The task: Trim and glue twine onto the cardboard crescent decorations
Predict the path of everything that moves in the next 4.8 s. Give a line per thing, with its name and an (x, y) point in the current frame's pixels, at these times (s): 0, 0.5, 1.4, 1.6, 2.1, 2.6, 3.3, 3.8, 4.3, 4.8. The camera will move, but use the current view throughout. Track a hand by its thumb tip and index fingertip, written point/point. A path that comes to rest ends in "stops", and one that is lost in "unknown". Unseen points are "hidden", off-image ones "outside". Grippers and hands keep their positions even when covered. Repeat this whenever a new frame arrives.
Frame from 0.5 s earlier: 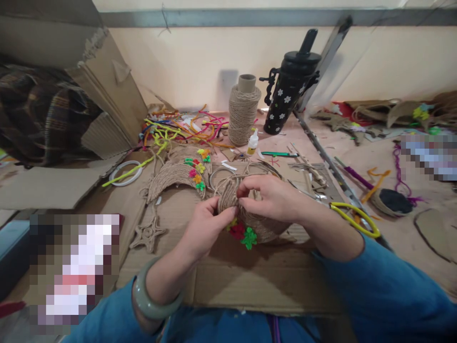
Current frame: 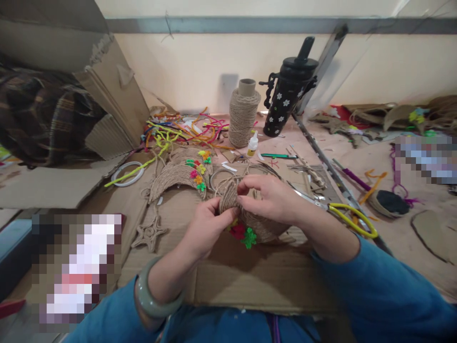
left hand: (245, 211)/(239, 210) (242, 207)/(239, 212) (240, 206)/(237, 210) (240, 206)/(237, 209) (240, 206)/(235, 213) (239, 205)/(228, 214) (239, 205)/(232, 212) (242, 204)/(234, 211) (242, 207)/(238, 202) (241, 207)/(235, 203)
right hand: (242, 199)/(239, 202) (243, 199)/(241, 204) (239, 198)/(239, 206) (237, 193)/(239, 203) (235, 197)/(238, 205) (236, 202)/(241, 205) (235, 195)/(242, 198) (232, 201)/(242, 205) (237, 192)/(235, 197) (237, 200)/(237, 206)

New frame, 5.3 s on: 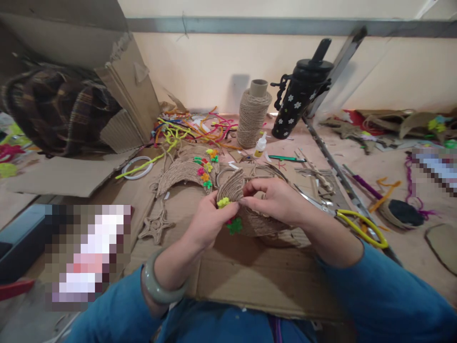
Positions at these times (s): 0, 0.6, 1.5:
right hand: (241, 199)/(242, 203) (240, 193)/(242, 198) (246, 184)/(249, 194)

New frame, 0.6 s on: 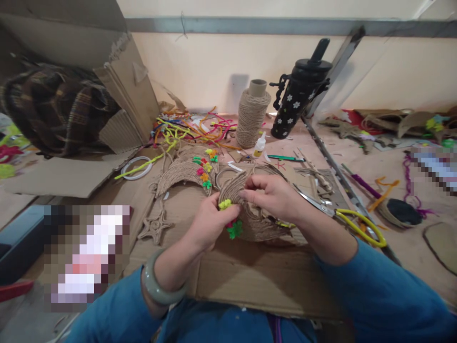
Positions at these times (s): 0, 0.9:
right hand: (240, 193)/(241, 198) (245, 184)/(248, 194)

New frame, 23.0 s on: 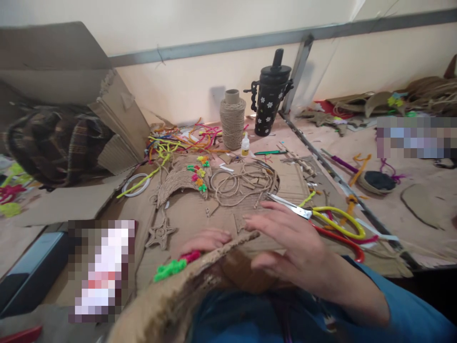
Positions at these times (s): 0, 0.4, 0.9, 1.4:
twine-covered crescent with flowers: (182, 291) (231, 305) (255, 295) (256, 273)
left hand: (210, 246)/(221, 242) (216, 258)/(226, 241) (226, 255)/(236, 240) (250, 247)/(242, 237)
right hand: (251, 263)/(244, 225) (252, 224)/(249, 214) (238, 248)/(254, 254) (245, 241)/(256, 252)

